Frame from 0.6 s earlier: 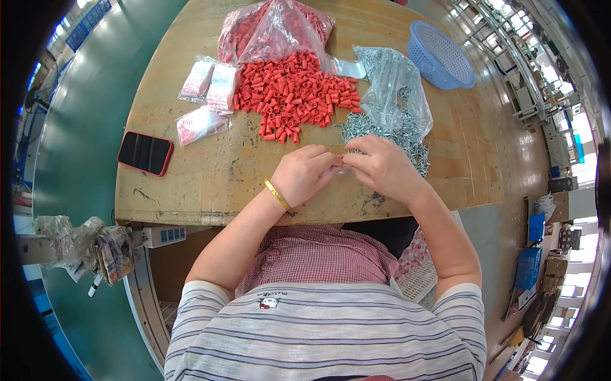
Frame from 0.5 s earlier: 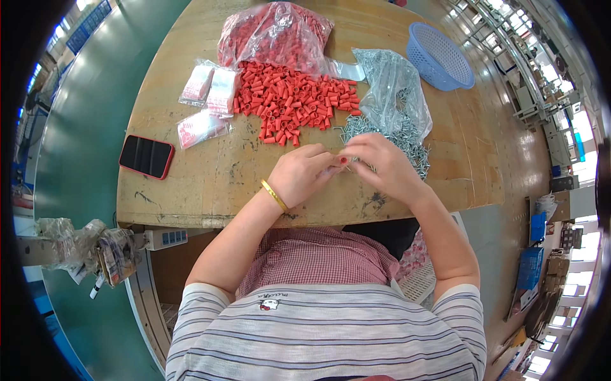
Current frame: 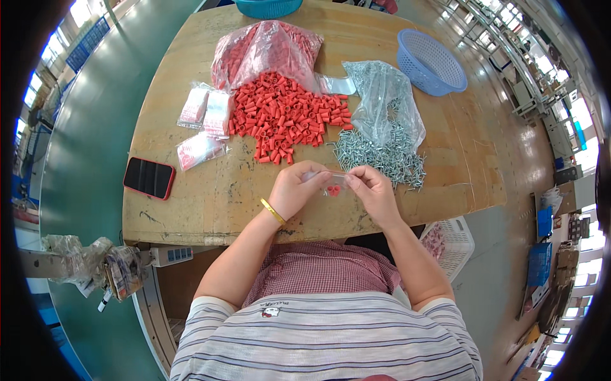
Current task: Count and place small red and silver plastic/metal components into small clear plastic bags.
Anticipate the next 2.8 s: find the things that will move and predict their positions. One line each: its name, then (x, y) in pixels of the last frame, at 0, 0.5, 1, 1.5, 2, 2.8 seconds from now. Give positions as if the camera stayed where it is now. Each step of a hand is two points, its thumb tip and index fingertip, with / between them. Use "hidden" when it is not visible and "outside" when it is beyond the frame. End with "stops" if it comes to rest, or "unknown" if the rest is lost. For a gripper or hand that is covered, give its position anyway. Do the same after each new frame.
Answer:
small clear plastic bag: (333, 185) (333, 186) (385, 217) hidden hidden hidden
bunch of red plastic pieces and silver screws: (332, 190) (360, 207) (384, 221) hidden hidden hidden
small empty clear plastic bag: (307, 176) (313, 181) (303, 171) (329, 182) (322, 183) (311, 185)
left hand: (327, 180)/(324, 177) (327, 183)/(326, 184) (312, 175)/(320, 170) (323, 187)/(329, 178) (325, 184)/(331, 170) (318, 188)/(312, 183)
right hand: (348, 182)/(346, 181) (340, 187)/(340, 187) (398, 211)/(395, 213) (362, 206)/(362, 196) (325, 191)/(328, 186) (328, 187)/(329, 188)

